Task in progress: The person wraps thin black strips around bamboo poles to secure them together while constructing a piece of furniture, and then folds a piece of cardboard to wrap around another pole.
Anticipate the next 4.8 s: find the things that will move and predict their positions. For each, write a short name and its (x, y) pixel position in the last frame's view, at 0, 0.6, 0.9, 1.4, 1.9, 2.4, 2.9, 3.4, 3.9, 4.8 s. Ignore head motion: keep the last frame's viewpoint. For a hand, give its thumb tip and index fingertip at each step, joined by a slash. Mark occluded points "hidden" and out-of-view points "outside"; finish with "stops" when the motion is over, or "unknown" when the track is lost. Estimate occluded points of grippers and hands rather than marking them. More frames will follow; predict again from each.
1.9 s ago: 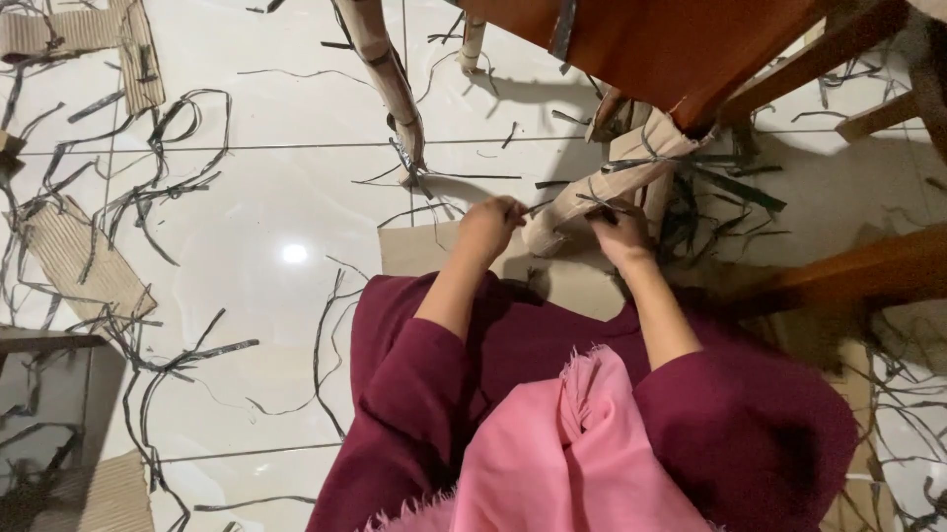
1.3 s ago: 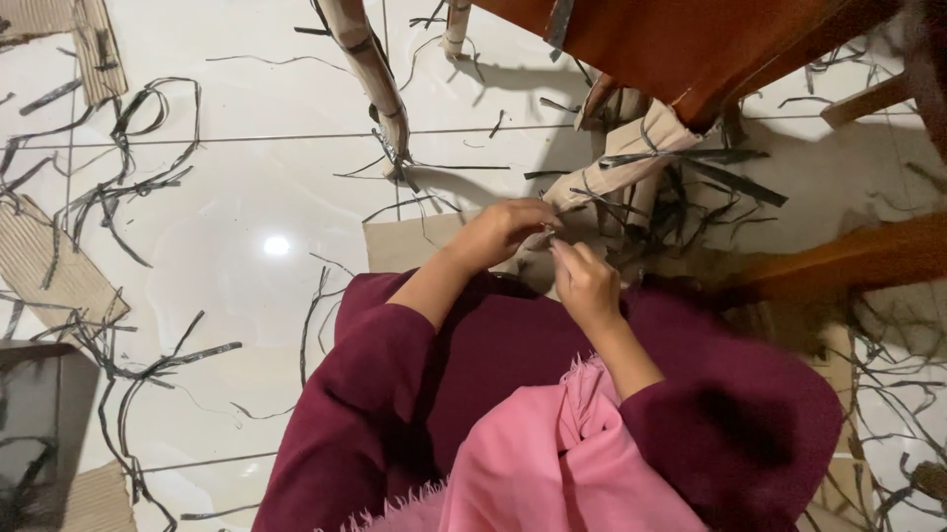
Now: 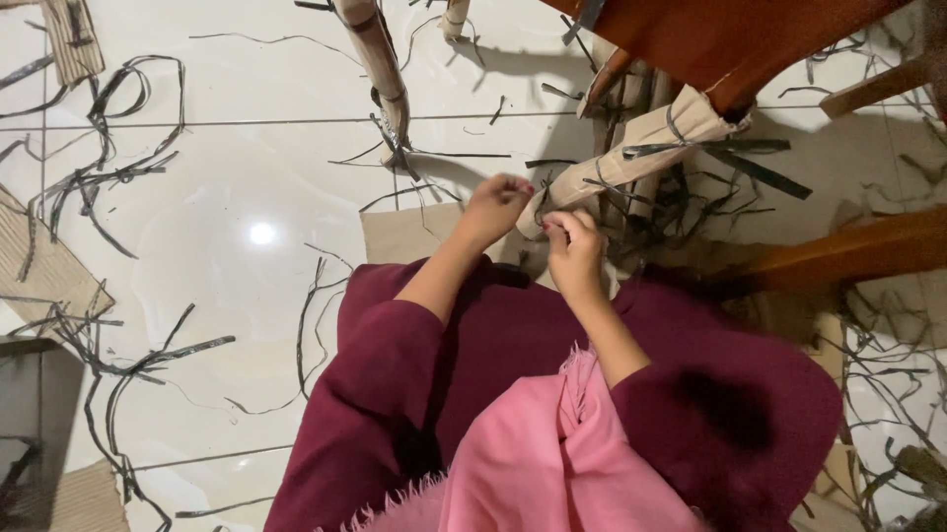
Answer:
thin black tying strip: (540, 207) (544, 206) (546, 205) (551, 202) stops
left hand: (528, 192)/(527, 186) (521, 186)/(534, 189) (490, 193)/(501, 192) (533, 199)/(539, 211) (557, 208)/(553, 204) (566, 212)/(559, 206) (563, 213)/(558, 208) (555, 211)/(548, 207) (553, 214)/(545, 209) (552, 214)/(555, 205)
right hand: (547, 222)/(545, 218) (559, 233)/(558, 228) (581, 214)/(584, 212) (578, 198)/(587, 197) (588, 216)/(589, 211) (561, 242)/(560, 235) (575, 228)/(574, 214) (555, 209)/(563, 206) (555, 209)/(561, 205) (558, 216)/(564, 205)

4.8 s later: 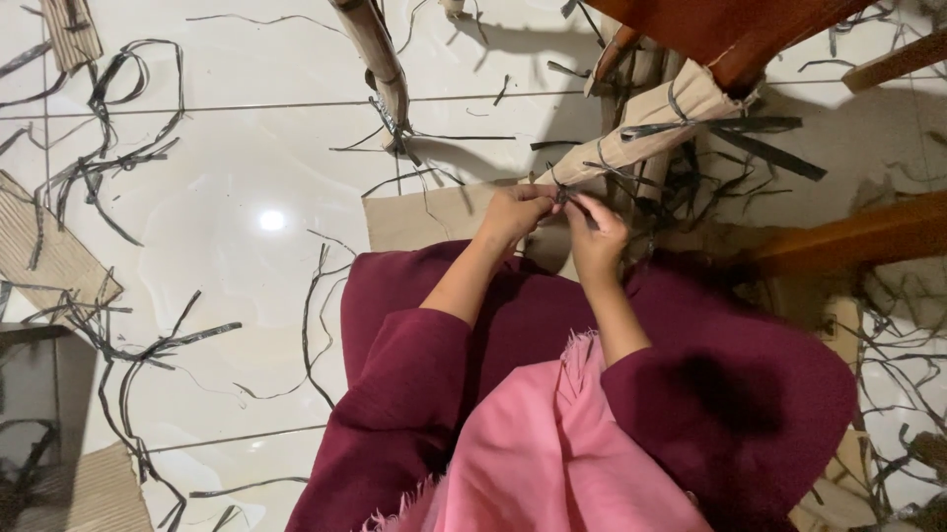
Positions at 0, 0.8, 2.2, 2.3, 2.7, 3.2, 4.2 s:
thin black tying strip: hidden hidden (636, 280) (636, 280) (636, 280) (636, 261) (588, 237)
left hand: (558, 200)/(561, 191) (535, 199)/(529, 183) (563, 345)/(559, 332) (555, 347)/(554, 329) (575, 343)/(576, 324) (632, 327)/(641, 306) (627, 253)/(634, 262)
right hand: (565, 203)/(571, 191) (581, 192)/(590, 187) (585, 343)/(582, 333) (570, 353)/(565, 347) (601, 337)/(597, 332) (662, 281)/(648, 281) (635, 265)/(623, 250)

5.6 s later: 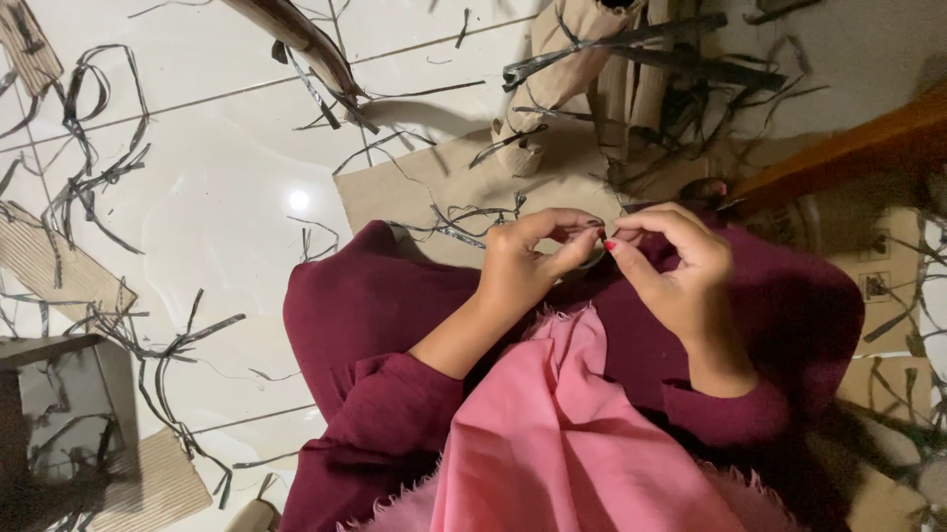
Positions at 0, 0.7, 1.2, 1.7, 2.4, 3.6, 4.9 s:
thin black tying strip: (604, 236) (603, 235) (609, 245) (611, 243) (616, 239) (618, 250) (579, 214)
left hand: (598, 233)/(595, 222) (606, 236)/(607, 224) (608, 257)/(614, 203) (614, 256)/(614, 232) (607, 254)/(607, 215) (608, 252)/(608, 235) (540, 182)/(540, 180)
right hand: (612, 236)/(616, 224) (606, 234)/(610, 231) (615, 235)/(621, 237) (621, 238)/(623, 241) (626, 239)/(627, 241) (629, 237)/(632, 242) (602, 245)/(605, 230)

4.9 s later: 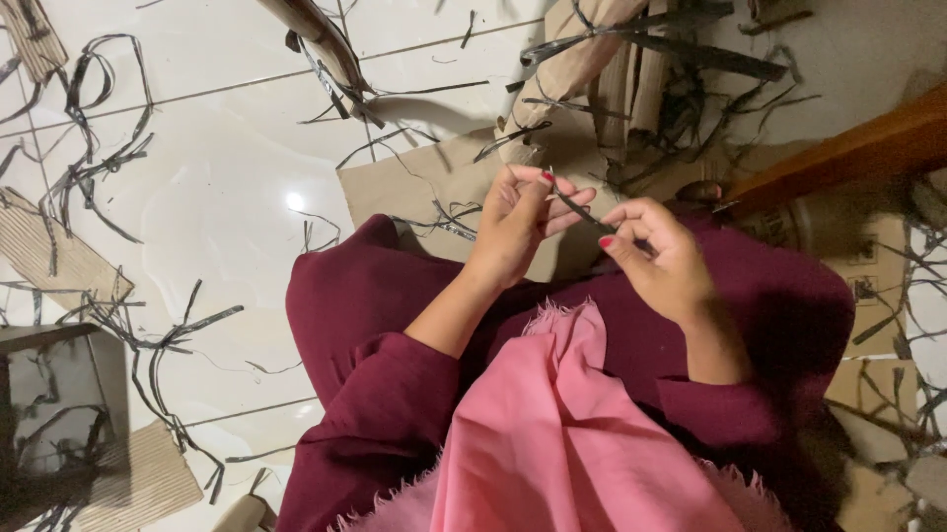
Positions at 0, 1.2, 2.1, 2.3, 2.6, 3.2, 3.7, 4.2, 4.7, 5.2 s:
thin black tying strip: (582, 211) (570, 211) (562, 221) (578, 226) (586, 216) (558, 116) (542, 132) (504, 148) (510, 145) (503, 150)
left hand: (547, 175)/(547, 175) (509, 168)/(518, 169) (558, 195)/(552, 234) (579, 210)/(569, 246) (578, 223)/(578, 252) (497, 200)/(480, 180) (461, 127)/(464, 104) (465, 115)/(454, 79) (475, 112)/(493, 115) (478, 133)/(479, 140)
right hand: (606, 240)/(609, 225) (604, 222)/(605, 232) (602, 230)/(616, 230) (593, 237)/(611, 224) (615, 209)/(609, 197) (641, 123)/(644, 118) (663, 48)/(649, 57) (623, 24)/(626, 25) (580, 103)/(584, 104) (549, 110)/(551, 123)

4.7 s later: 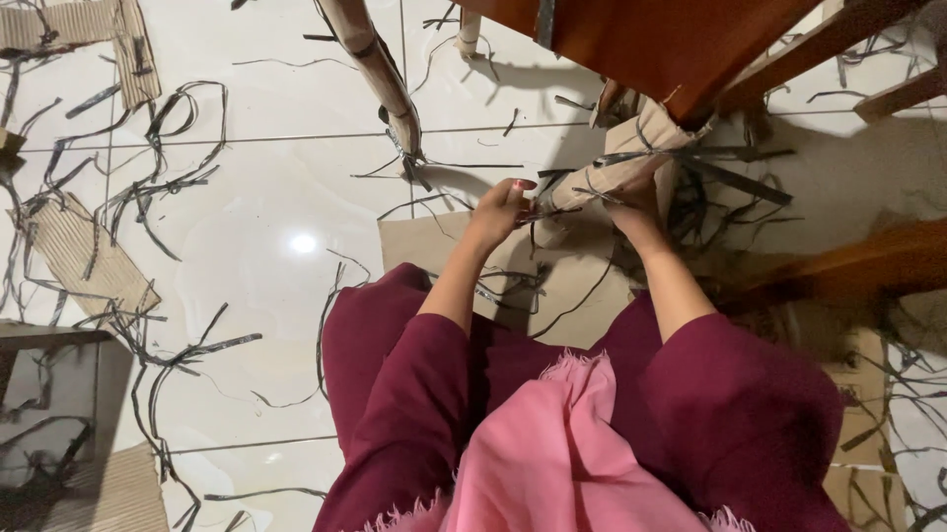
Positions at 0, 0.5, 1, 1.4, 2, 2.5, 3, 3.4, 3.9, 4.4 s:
thin black tying strip: (542, 214) (532, 218) (544, 223) (551, 236) (575, 223) (545, 254) (541, 256) (546, 254) (545, 253) (544, 242)
left hand: (520, 181)/(533, 186) (515, 200)/(514, 206) (533, 226)/(535, 220) (545, 232)/(540, 226) (565, 243)/(545, 221) (566, 229)/(542, 221) (528, 253)/(534, 254) (545, 244)/(557, 248) (545, 250)/(546, 253) (545, 241)/(543, 237)
right hand: (605, 188)/(608, 190) (576, 191)/(575, 202) (592, 226)/(590, 228) (588, 247)/(588, 249) (609, 239)/(607, 231) (546, 277)/(552, 256) (546, 274)/(544, 287) (550, 281)/(545, 269) (550, 269)/(546, 257) (545, 247)/(552, 240)

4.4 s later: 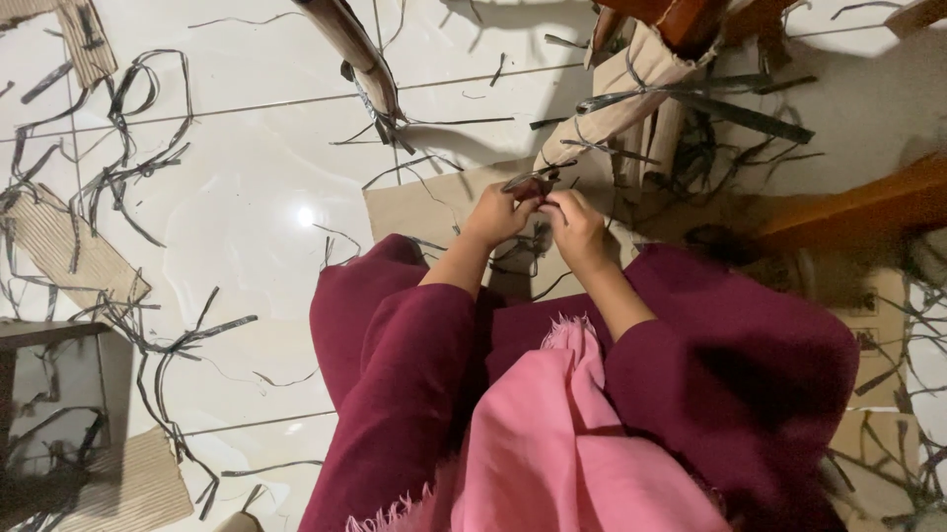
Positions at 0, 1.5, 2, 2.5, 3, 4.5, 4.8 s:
thin black tying strip: (539, 201) (533, 198) (534, 186) (546, 184) (549, 213) (540, 213) (541, 208)
left hand: (540, 200)/(538, 195) (497, 173)/(507, 179) (505, 173)/(515, 184) (539, 198)/(535, 201) (542, 199)/(532, 194) stops
right hand: (539, 206)/(547, 198) (553, 206)/(551, 200) (581, 183)/(578, 178) (570, 178)/(572, 177) (567, 198)/(565, 193) (555, 210)/(554, 207) (556, 198)/(557, 197)

